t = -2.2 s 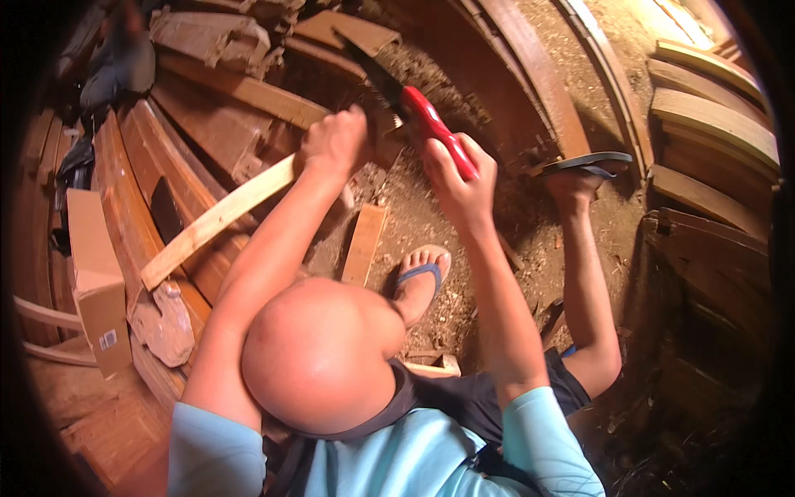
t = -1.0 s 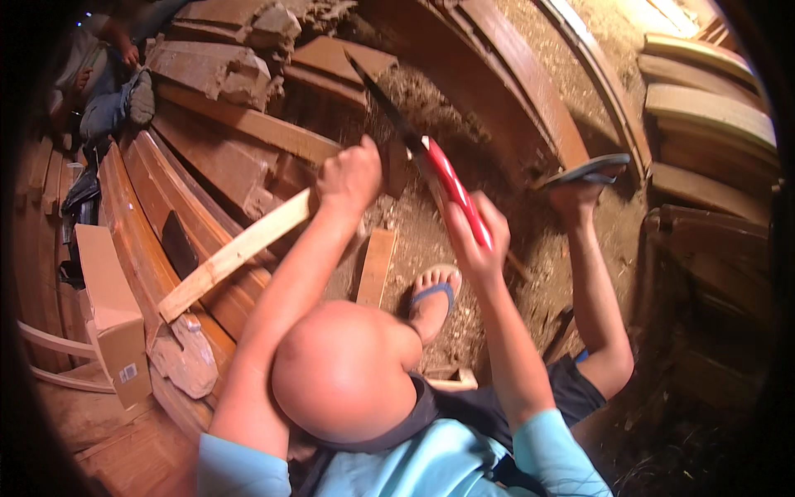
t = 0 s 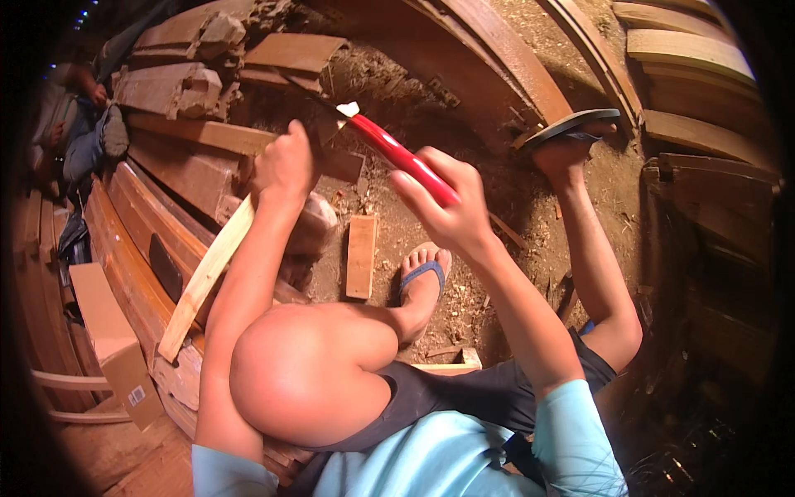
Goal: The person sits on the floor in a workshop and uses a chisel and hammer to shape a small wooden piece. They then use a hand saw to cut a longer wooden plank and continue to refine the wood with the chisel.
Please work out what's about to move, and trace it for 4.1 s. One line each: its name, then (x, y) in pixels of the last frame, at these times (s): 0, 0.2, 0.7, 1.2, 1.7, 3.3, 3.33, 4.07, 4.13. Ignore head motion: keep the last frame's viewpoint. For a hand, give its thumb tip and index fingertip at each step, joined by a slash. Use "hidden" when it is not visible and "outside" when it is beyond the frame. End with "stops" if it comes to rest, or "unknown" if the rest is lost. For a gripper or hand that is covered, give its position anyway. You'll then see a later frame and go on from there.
hand saw with red handle: (363, 124) (422, 188) (394, 164) (371, 131) (371, 133) (407, 156) (406, 157) (397, 158) (402, 164)
long pale wooden slat: (236, 229) (235, 243) (240, 242) (246, 238) (244, 239) (271, 223) (271, 222) (277, 209) (274, 212)
left hand: (296, 139)/(290, 142) (313, 138)/(298, 148) (313, 145)/(300, 155) (318, 144)/(307, 150) (315, 155)/(304, 154) (367, 146)/(344, 162) (367, 146)/(341, 168) (355, 143)/(335, 165) (354, 140)/(336, 163)
right hand: (397, 191)/(410, 192) (465, 252)/(466, 246) (435, 227)/(440, 223) (419, 201)/(427, 203) (402, 216)/(412, 212) (428, 247)/(439, 241) (431, 247)/(440, 242) (404, 243)/(416, 246) (431, 256)/(435, 256)

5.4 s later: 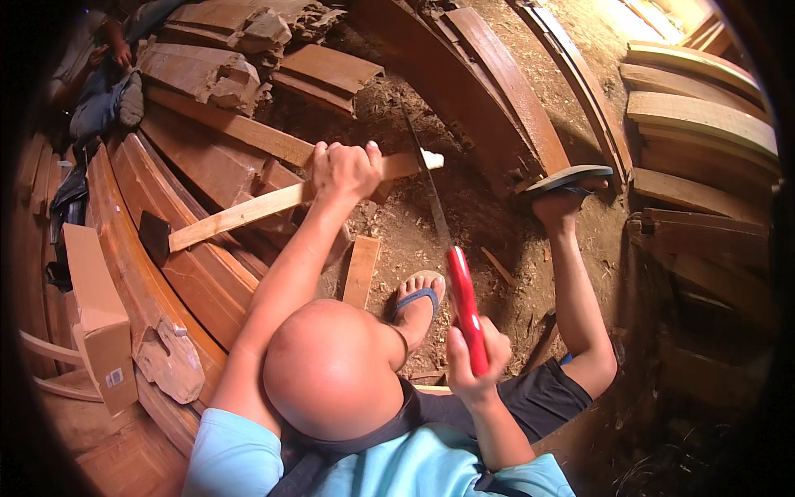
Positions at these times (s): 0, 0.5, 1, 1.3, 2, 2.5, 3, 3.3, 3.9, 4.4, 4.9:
hand saw with red handle: (447, 241) (457, 233) (458, 224) (464, 257) (620, 326) (688, 461) (696, 361) (681, 307) (565, 269) (531, 292) (539, 303)
long pale wooden slat: (296, 195) (295, 191) (291, 203) (292, 185) (302, 182) (512, 177) (624, 172) (478, 357) (465, 370) (467, 392) (479, 396)
left hand: (376, 142)/(357, 165) (372, 133)/(353, 157) (362, 130)/(350, 153) (362, 124)/(349, 148) (422, 157)/(382, 127) (587, 200)/(618, 173) (696, 195)/(656, 181) (537, 323)/(506, 306) (510, 360)/(478, 331) (517, 370)/(497, 358) (521, 401)/(500, 377)
right hand: (453, 333)/(454, 331) (471, 322)/(471, 319) (462, 311)/(464, 314) (478, 350)/(484, 344) (588, 413)/(578, 402) outside/(628, 495) (645, 420)/(634, 413) (642, 394)/(629, 376) (588, 441)/(576, 417) (566, 448)/(564, 429) (579, 448)/(578, 425)

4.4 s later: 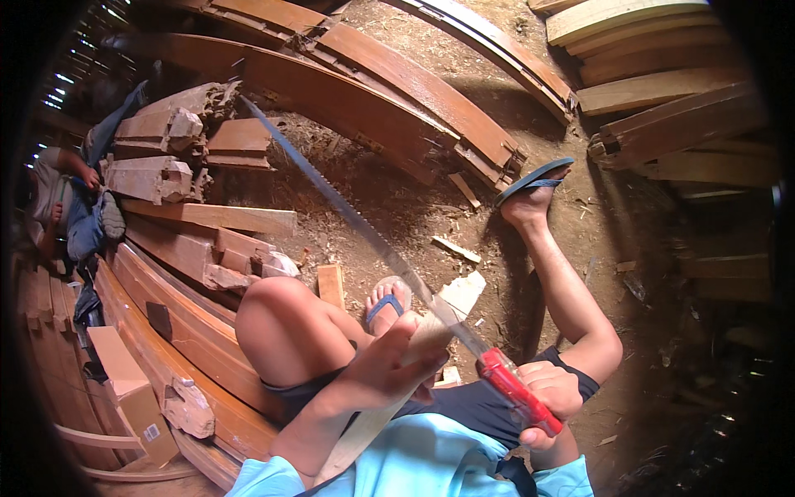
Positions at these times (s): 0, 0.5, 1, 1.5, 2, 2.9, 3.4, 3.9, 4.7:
hand saw with red handle: (407, 273) (409, 282) (437, 293) (482, 246) (478, 278) (472, 307) stops
long pale wooden slat: (400, 385) (415, 387) (396, 376) (398, 369) (367, 393) (404, 226) (279, 326) (254, 280) (248, 268)
left hand: (445, 355)/(435, 346) (463, 387)/(441, 364) (437, 361)/(424, 344) (443, 361)/(455, 330) (382, 359)/(429, 333) (489, 118)/(454, 155) (383, 331)/(356, 321) (380, 313)/(347, 307) (365, 253)/(338, 241)
right hand: (519, 436)/(523, 412) (534, 435)/(530, 407) (559, 441)/(551, 420) (617, 444)/(592, 423) (518, 318)/(511, 325) (492, 306)/(494, 296) (421, 335)/(418, 320) (408, 315)/(407, 301) (434, 272)/(449, 279)

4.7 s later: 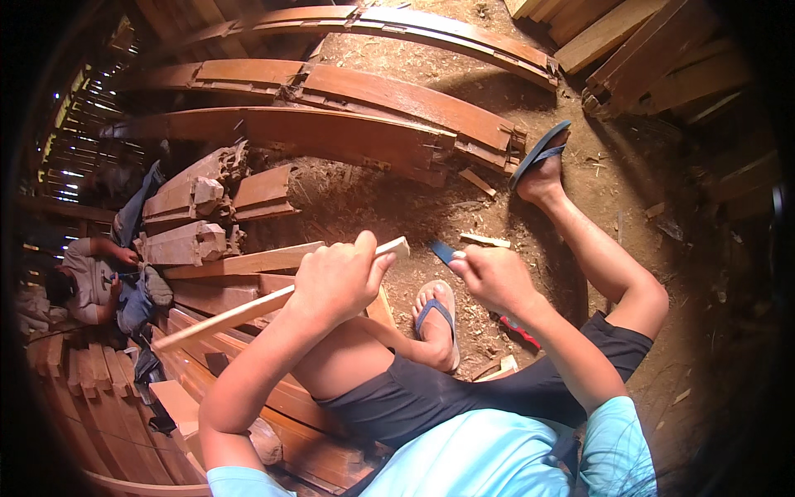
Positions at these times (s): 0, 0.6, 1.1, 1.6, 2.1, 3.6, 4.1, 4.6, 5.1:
long pale wooden slat: (286, 296) (355, 276) (328, 284) (349, 274) (406, 157) (415, 198) (409, 208) (407, 191) (411, 191)
claw hammer with wooden handle: hidden hidden hidden hidden hidden (525, 210) (489, 244) (520, 252) (536, 264)
left hand: (386, 260)/(360, 256) (390, 258)/(398, 241) (396, 253)/(406, 232) (363, 264)/(356, 245) (378, 140)/(373, 117) (428, 192)/(432, 178) (424, 201)/(427, 184) (405, 182)/(403, 174) (388, 185)/(390, 175)
right hand: (457, 264)/(474, 268) (429, 290)/(448, 235) (459, 257)/(458, 233) (494, 262)/(491, 252) (566, 280)/(571, 280) (535, 287)/(490, 266) (512, 259)/(480, 269) (522, 283)/(529, 273) (533, 288)/(544, 279)

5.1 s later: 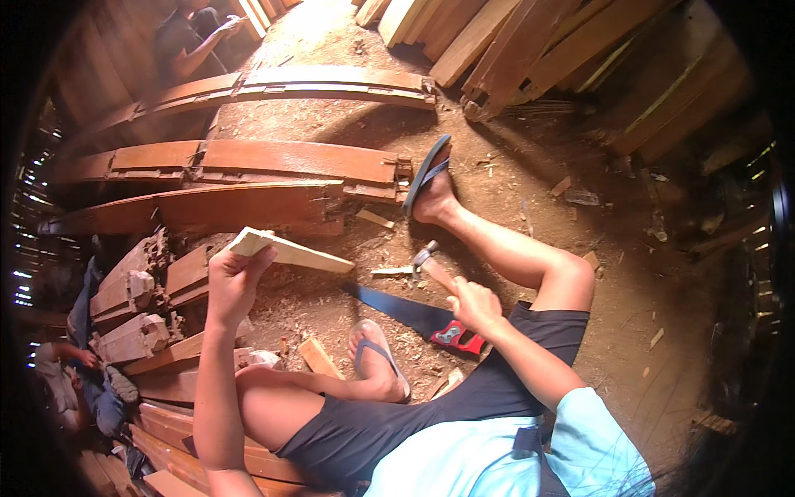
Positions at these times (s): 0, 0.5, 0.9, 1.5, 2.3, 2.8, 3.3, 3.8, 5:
long pale wooden slat: (292, 252) (243, 259) (269, 220) (269, 222) (256, 240) (270, 299) (265, 294) (260, 305) (238, 359)
claw hammer with wooden handle: (445, 278) (451, 298) (459, 289) (455, 285) (447, 304) (442, 300) (446, 277) (453, 262) (453, 262)
left hand: (271, 253)/(272, 243) (210, 283)/(200, 263) (279, 266)/(285, 256) (274, 266)/(278, 254) (257, 279)/(241, 260) (244, 281)/(245, 273) (158, 283)/(183, 264) (154, 272)/(174, 264) (111, 303)/(124, 279)
right hand: (450, 300)/(460, 289) (456, 316)/(465, 305) (463, 307)/(472, 296) (459, 301)/(468, 292) (447, 316)/(457, 308) (447, 311)/(456, 301) (454, 293)/(460, 283) (437, 303)/(436, 290) (606, 228)/(601, 220)

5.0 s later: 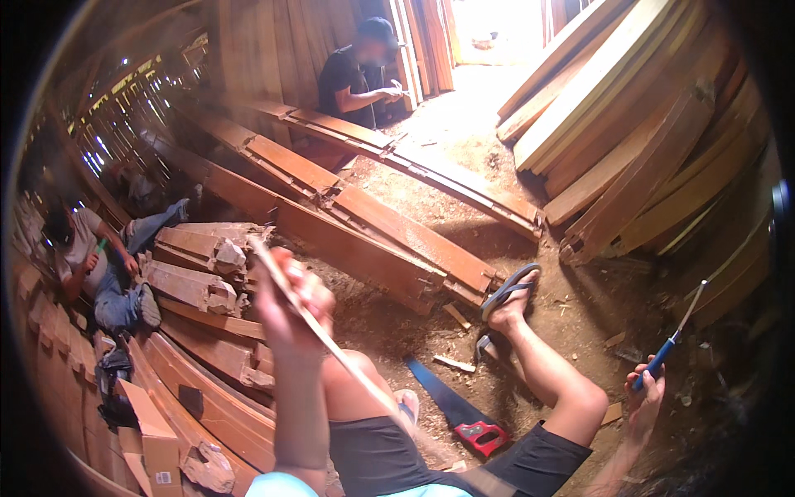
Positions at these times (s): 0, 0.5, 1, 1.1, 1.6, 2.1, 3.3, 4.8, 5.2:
long pale wooden slat: (342, 360) (383, 362) (409, 417) (438, 434) (453, 439) (463, 435) (461, 434) (454, 436) (459, 426)
chisel with blue handle: (671, 340) (688, 363) (599, 421) (542, 411) (496, 425) (502, 412) (469, 409) (461, 411) (500, 369)
left hand: (255, 264)/(284, 258) (268, 316)/(295, 306) (326, 363)/(348, 364) (383, 384)/(410, 385) (428, 401)/(444, 410) (437, 402)/(473, 402) (433, 396)/(455, 392) (430, 398)/(454, 396) (436, 388)/(468, 395)
right hand: (633, 377)/(633, 371) (676, 390)/(695, 340) (584, 448)/(607, 343) (544, 440)/(550, 361) (471, 439)/(477, 418) (487, 429)/(495, 400) (471, 423)/(462, 385) (466, 426)/(456, 390) (477, 374)/(486, 357)

